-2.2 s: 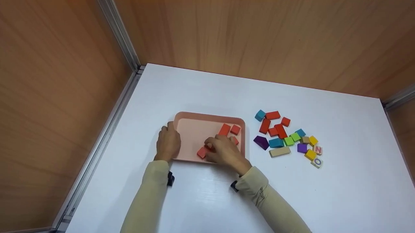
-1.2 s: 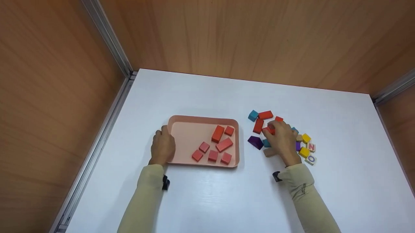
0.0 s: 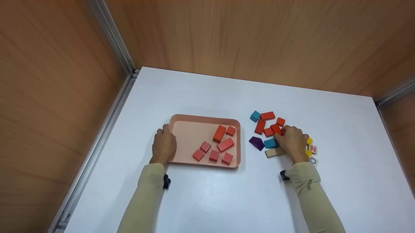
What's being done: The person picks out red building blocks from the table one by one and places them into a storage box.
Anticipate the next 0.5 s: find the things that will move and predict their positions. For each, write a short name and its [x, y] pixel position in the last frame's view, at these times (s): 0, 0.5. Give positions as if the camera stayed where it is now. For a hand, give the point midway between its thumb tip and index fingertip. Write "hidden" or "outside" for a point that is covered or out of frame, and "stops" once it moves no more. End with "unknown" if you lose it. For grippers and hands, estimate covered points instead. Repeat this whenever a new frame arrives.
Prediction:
long red block: [276, 129] [263, 124]
right hand: [276, 134] [262, 128]

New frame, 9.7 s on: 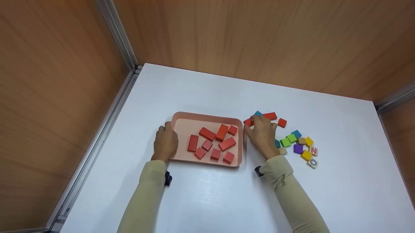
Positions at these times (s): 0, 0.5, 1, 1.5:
small red cube: [248, 122] [219, 121] [212, 125] [214, 127]
right hand: [244, 123] [216, 122] [208, 124] [210, 126]

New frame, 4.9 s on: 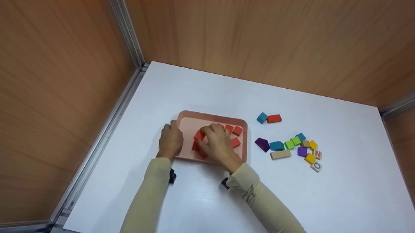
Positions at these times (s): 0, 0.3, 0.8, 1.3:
small red cube: [199, 135] [189, 141] [187, 149] [188, 151]
right hand: [197, 137] [186, 141] [183, 150] [192, 142]

